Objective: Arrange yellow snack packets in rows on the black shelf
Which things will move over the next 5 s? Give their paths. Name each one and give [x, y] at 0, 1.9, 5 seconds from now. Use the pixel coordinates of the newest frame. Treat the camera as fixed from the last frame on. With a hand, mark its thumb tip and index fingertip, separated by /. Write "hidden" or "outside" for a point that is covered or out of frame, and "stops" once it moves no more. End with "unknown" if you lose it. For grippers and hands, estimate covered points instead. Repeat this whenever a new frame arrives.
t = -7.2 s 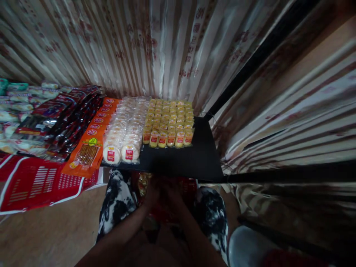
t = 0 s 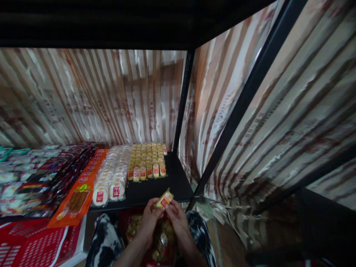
yellow snack packet: [164, 200] [170, 150] [170, 150]
left hand: [165, 207]/[162, 203] [177, 166]/[176, 161] unknown
right hand: [167, 206]/[166, 201] [174, 153]/[176, 150] unknown

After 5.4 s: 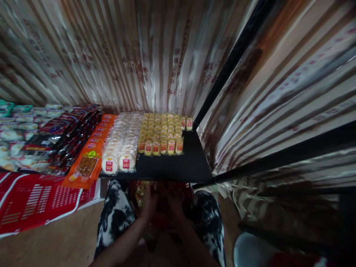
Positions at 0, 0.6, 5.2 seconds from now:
yellow snack packet: hidden [162, 199] [185, 127]
left hand: [157, 197]/[155, 184] [160, 197]/[159, 187] [204, 157]/[199, 142]
right hand: [164, 189]/[162, 191] [167, 211]/[165, 206] unknown

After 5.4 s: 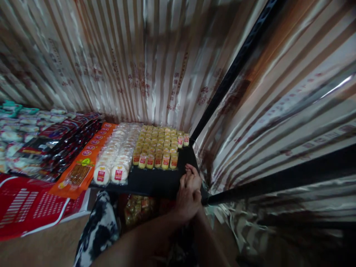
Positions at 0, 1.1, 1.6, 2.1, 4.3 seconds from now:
yellow snack packet: hidden hidden [159, 215] [173, 215] [188, 143]
right hand: [183, 184]/[183, 169] [157, 237]/[154, 226] [164, 224]/[164, 212] [172, 223]/[170, 209] [188, 146]/[190, 144]

